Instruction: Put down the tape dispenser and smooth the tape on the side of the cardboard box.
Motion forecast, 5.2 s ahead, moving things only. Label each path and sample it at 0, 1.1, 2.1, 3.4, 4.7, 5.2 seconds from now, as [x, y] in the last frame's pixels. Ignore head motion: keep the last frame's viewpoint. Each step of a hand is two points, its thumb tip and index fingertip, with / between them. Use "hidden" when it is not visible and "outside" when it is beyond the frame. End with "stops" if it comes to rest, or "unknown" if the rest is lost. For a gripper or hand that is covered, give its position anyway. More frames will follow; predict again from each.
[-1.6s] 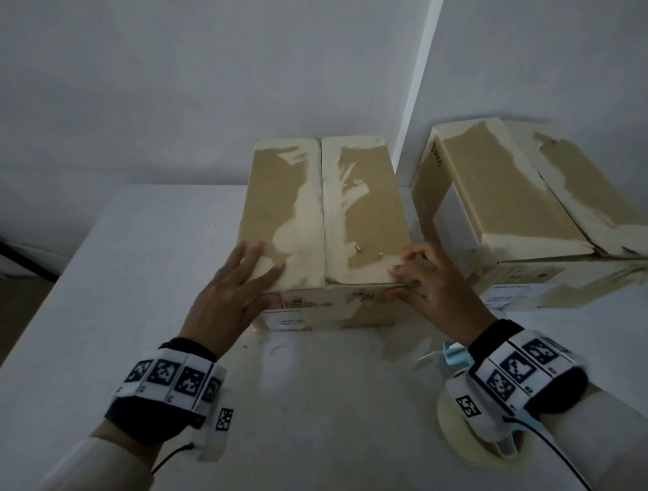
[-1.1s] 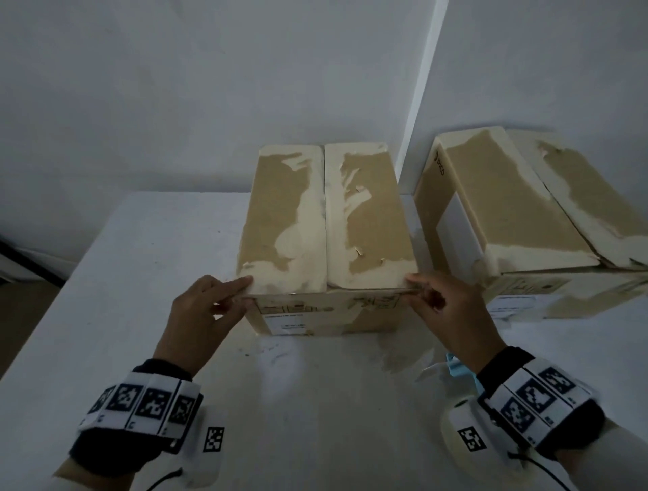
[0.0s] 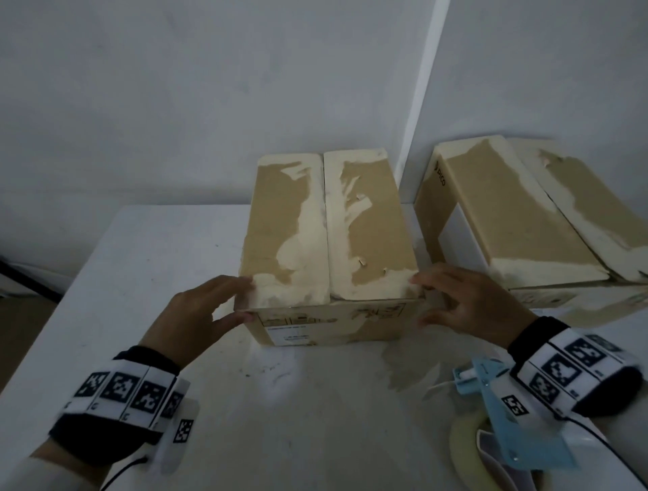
cardboard box with worn flaps: [328, 246] [327, 246] [325, 243] [320, 265] [313, 348] [341, 369]
left hand: [253, 314]/[252, 283] [260, 317]/[256, 296] [235, 302]/[248, 276] [253, 270]/[199, 247] [261, 279]/[255, 235] [262, 294]/[263, 264]
right hand: [414, 316]/[411, 278] [406, 309]/[412, 288] [425, 303]/[400, 283] [383, 239]/[400, 203] [410, 284]/[397, 245] [407, 291]/[411, 253]

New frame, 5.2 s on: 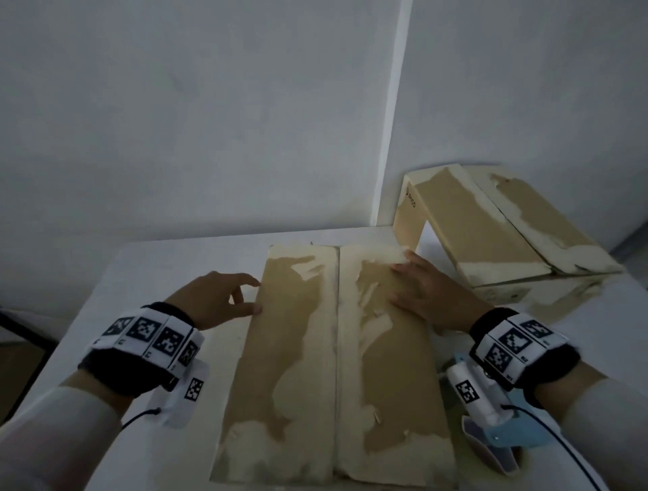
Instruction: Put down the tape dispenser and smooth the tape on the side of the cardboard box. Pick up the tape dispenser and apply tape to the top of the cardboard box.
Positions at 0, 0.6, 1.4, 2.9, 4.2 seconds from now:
cardboard box with worn flaps: [336, 364] [327, 364] [325, 361] [336, 317] [336, 317]
blue tape dispenser with tape roll: [496, 435] [496, 435] [536, 411] [348, 162] [346, 181]
left hand: [263, 306]/[262, 281] [283, 286]/[279, 260] [269, 297]/[264, 271] [290, 214]/[295, 220] [245, 231]/[242, 242]
right hand: [388, 294]/[389, 263] [520, 395]/[507, 363] [564, 428]/[549, 364] [364, 215]/[375, 224] [365, 215]/[378, 222]

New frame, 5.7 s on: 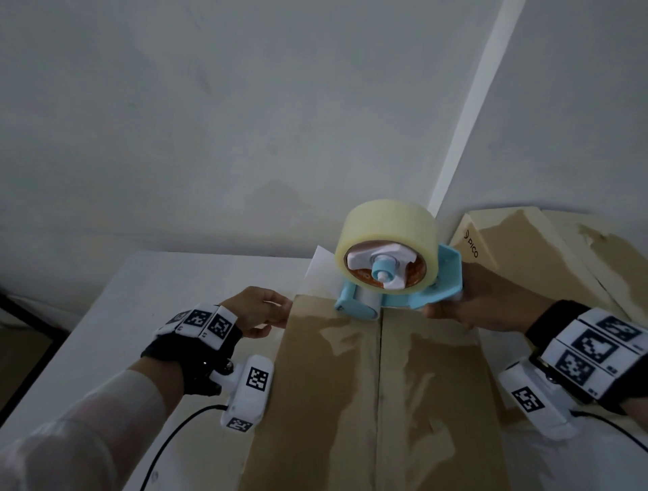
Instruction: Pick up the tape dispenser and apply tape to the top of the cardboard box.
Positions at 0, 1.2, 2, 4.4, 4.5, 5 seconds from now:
cardboard box with worn flaps: [377, 405] [378, 408] [328, 425] [329, 461] [331, 462] [344, 460]
blue tape dispenser with tape roll: [390, 268] [411, 274] [392, 285] [592, 368] [598, 370] [616, 378]
left hand: [286, 312]/[291, 311] [314, 304]/[306, 315] [293, 322]/[282, 282] [339, 334]/[312, 288] [362, 342]/[313, 284] [375, 365]/[332, 285]
right hand: [412, 307]/[413, 292] [415, 310]/[421, 299] [393, 318]/[408, 319] [502, 362]/[533, 378] [504, 364]/[530, 379] [507, 370]/[530, 380]

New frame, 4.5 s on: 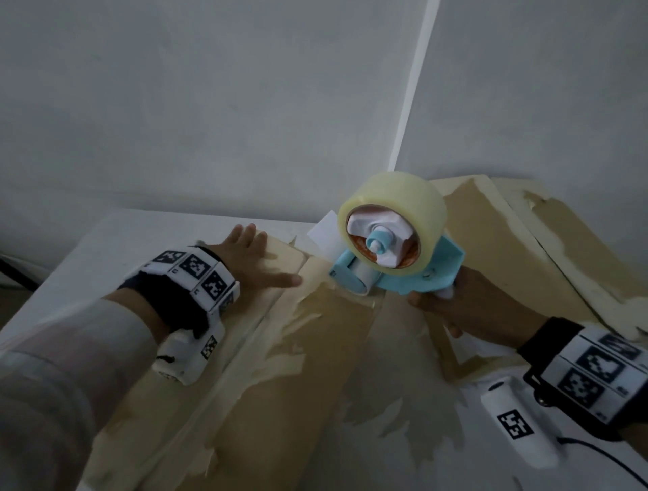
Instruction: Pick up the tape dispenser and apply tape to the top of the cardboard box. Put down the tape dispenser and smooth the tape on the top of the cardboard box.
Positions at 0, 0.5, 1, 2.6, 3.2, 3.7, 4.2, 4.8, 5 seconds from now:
cardboard box with worn flaps: [248, 364] [258, 362] [256, 365] [258, 390] [236, 373] [252, 383] [279, 360] [287, 350] [284, 350]
blue tape dispenser with tape roll: [392, 241] [402, 246] [470, 282] [445, 466] [401, 428] stops
left hand: [298, 279]/[263, 232] [308, 300]/[279, 233] [309, 299]/[282, 232] [359, 331]/[362, 265] [288, 299]/[270, 239] [278, 301]/[259, 269] [267, 283]/[272, 245] [269, 279]/[257, 264] [281, 281]/[296, 254]
right hand: [407, 292]/[419, 299] [405, 295]/[418, 299] [457, 332]/[472, 343] outside/[476, 471] [490, 443]/[471, 409] [361, 312]/[388, 278] [371, 290]/[377, 257] [359, 274]/[363, 281] [348, 273]/[325, 258]

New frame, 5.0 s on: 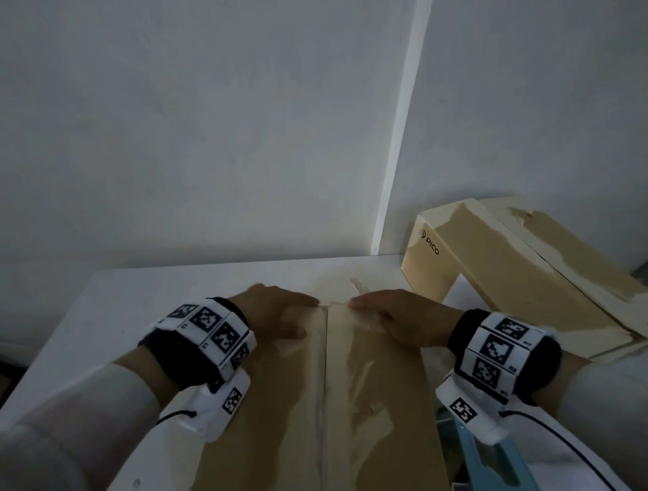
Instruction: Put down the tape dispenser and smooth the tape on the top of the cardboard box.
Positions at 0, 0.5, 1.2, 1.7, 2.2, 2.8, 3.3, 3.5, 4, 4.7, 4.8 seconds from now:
cardboard box with worn flaps: [324, 402] [322, 401] [323, 403] [327, 400] [322, 409] [308, 386] [303, 374] [298, 370] [276, 337] [207, 315] [189, 317]
left hand: [309, 329]/[316, 298] [283, 316]/[276, 310] [259, 315]/[261, 299] [260, 311]/[254, 301] [257, 319]/[249, 302] [249, 322]/[230, 284] outside/[257, 408] outside/[265, 445] [242, 468]/[235, 403] [159, 364]/[121, 326] [134, 360]/[95, 324]
right hand: [374, 311]/[347, 298] [375, 319]/[375, 308] [393, 313]/[390, 295] [396, 315]/[398, 301] [399, 321]/[393, 322] [379, 301]/[386, 279] [356, 449]/[354, 365] [350, 430]/[352, 362] [315, 458]/[304, 431] [195, 359]/[221, 305] [171, 359]/[197, 307]

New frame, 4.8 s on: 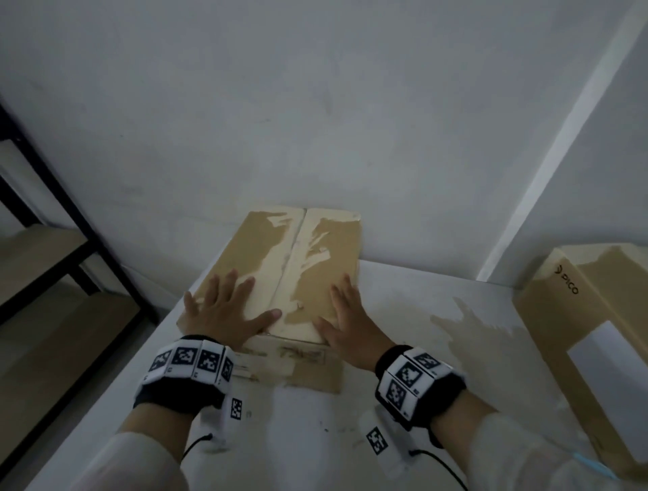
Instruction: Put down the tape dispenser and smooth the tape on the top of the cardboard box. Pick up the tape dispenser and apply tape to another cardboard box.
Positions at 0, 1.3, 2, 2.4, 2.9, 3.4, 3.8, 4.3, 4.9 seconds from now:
cardboard box with worn flaps: [283, 296] [251, 275] stops
cardboard box with loose flaps: [597, 344] [597, 344] [597, 344] [597, 344] [597, 344] [640, 373] [628, 370] [635, 424] outside
blue tape dispenser with tape roll: [595, 467] outside outside outside outside outside outside outside outside
left hand: [278, 309]/[251, 273] [503, 444]/[475, 389] [519, 412]/[484, 374] [529, 334]/[495, 306] [614, 281]/[571, 248] [609, 276]/[564, 242] [568, 301]/[517, 266] [535, 371]/[485, 335] outside
right hand: [310, 316]/[330, 281] outside/[618, 470] outside outside outside outside outside outside outside

